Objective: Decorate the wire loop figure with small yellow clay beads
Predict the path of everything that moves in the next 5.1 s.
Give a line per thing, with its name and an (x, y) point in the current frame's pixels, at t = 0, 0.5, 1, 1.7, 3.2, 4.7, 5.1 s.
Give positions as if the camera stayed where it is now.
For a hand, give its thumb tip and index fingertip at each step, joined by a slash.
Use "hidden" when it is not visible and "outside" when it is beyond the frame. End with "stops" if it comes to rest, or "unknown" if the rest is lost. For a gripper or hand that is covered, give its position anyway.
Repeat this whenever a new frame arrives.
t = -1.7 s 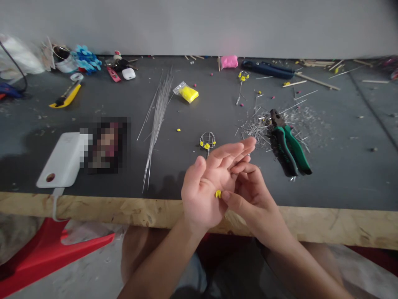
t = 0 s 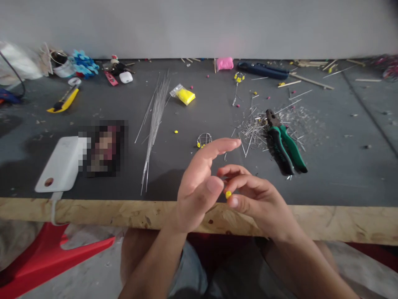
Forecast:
small yellow clay bead: (228, 194) (250, 205) (246, 202) (242, 191) (176, 175) (188, 171) (189, 171)
wire loop figure with yellow beads: (204, 142) (204, 142) (204, 142) (204, 142) (200, 152) (185, 182) (186, 181)
left hand: (213, 180)/(240, 151) (253, 218)/(264, 195) (252, 213)/(256, 206) (244, 196)/(252, 192) (176, 178)/(178, 174) (191, 173)/(190, 173) (191, 173)/(191, 173)
right hand: (225, 201)/(227, 197) (254, 217)/(248, 209) (253, 212)/(242, 206) (244, 192)/(241, 192) (215, 186)/(205, 182) (230, 189)/(215, 189) (230, 190)/(215, 189)

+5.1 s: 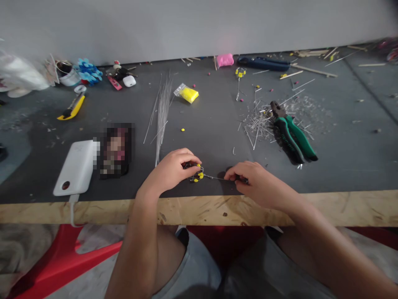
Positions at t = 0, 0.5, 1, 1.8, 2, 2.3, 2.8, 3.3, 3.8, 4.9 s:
wire loop figure with yellow beads: (198, 174) (198, 174) (198, 174) (198, 174) (197, 174) (198, 174) (197, 174) (197, 174) (195, 175) (215, 106)
left hand: (201, 167)/(201, 167) (201, 167)/(201, 167) (202, 167)/(202, 168) (201, 167)/(202, 168) (201, 167)/(202, 168) (201, 168)/(202, 166) (201, 167)/(200, 168) (201, 168)/(201, 168) (166, 150)/(168, 147) (167, 156)/(167, 151)
right hand: (241, 181)/(226, 181) (241, 181)/(226, 182) (241, 181)/(226, 182) (241, 181)/(226, 182) (241, 181)/(226, 182) (241, 181)/(226, 182) (242, 182)/(227, 182) (239, 181)/(227, 181) (216, 183)/(215, 176) (220, 117)/(222, 118)

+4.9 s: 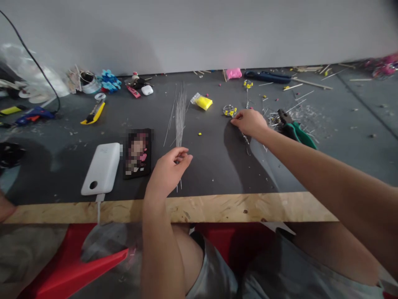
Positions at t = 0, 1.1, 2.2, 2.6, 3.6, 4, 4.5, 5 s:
wire loop figure with yellow beads: (230, 112) (243, 88) stops
single thin silver wire: hidden hidden hidden hidden (173, 133) (167, 144) (158, 141) (157, 118)
left hand: (192, 155)/(190, 152) (171, 155)/(170, 150) (183, 152)/(181, 146) (180, 146)/(176, 139) (182, 138)/(174, 132) (176, 157)/(167, 148) (165, 149)/(159, 143) (171, 125)/(166, 131)
right hand: (233, 122)/(234, 123) (243, 93)/(249, 95) (270, 134)/(268, 138) (276, 140)/(274, 143) (271, 145)/(268, 148) (270, 149)/(265, 150) (266, 152)/(262, 153) (269, 149)/(264, 151)

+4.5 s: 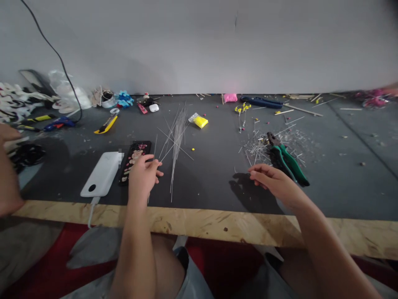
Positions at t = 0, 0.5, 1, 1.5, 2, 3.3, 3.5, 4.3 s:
bundle of thin silver wires: (177, 143) (177, 143) (177, 139) (173, 132) (178, 133) (175, 143) stops
single thin silver wire: (155, 154) (156, 134) (173, 126) (171, 123) (177, 129) (217, 151) (222, 158) (213, 153)
green and black pliers: (285, 159) (285, 159) (285, 159) (285, 159) (285, 155) (259, 180) (261, 179) (273, 166)
left hand: (159, 161)/(156, 155) (168, 140)/(163, 146) (188, 135)/(171, 132) (174, 140)/(173, 134) (185, 141)/(180, 146) (215, 155)/(218, 164) (220, 162)/(223, 171) (204, 161)/(205, 154)
right hand: (250, 172)/(248, 173) (252, 170)/(249, 171) (253, 166)/(249, 168) (266, 158)/(263, 159) (277, 163)/(284, 157) (268, 200)/(257, 190) (269, 202)/(257, 190) (267, 183)/(268, 178)

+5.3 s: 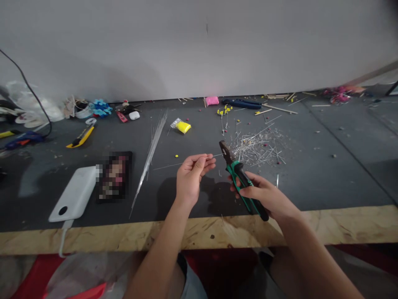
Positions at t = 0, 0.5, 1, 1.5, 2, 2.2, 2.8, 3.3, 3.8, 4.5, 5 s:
single thin silver wire: (188, 162) (194, 166) (197, 165) (196, 166) (197, 165) (198, 165) (199, 165) (199, 163) (199, 163) (199, 162) (190, 168)
green and black pliers: (240, 177) (236, 180) (235, 181) (236, 181) (235, 182) (235, 182) (233, 181) (230, 180) (232, 181) (232, 180) (239, 177)
right hand: (238, 192)/(234, 184) (234, 196)/(231, 188) (234, 196)/(226, 185) (232, 196)/(225, 183) (231, 197)/(224, 183) (230, 197)/(224, 184) (232, 195)/(226, 188) (229, 193)/(223, 188) (228, 193)/(221, 181) (230, 190)/(225, 187) (237, 188)/(228, 180)

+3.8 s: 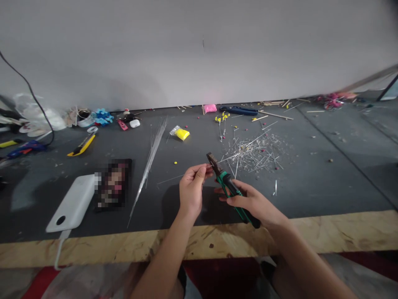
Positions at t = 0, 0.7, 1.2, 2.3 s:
single thin silver wire: (198, 170) (197, 169) (188, 175) (200, 182)
green and black pliers: (229, 188) (230, 188) (236, 184) (255, 164)
left hand: (206, 167)/(207, 167) (205, 167)/(207, 167) (200, 169)/(203, 167) (215, 182)/(217, 184)
right hand: (226, 200)/(220, 188) (228, 197)/(223, 194) (235, 196)/(226, 187) (241, 187)/(235, 184)

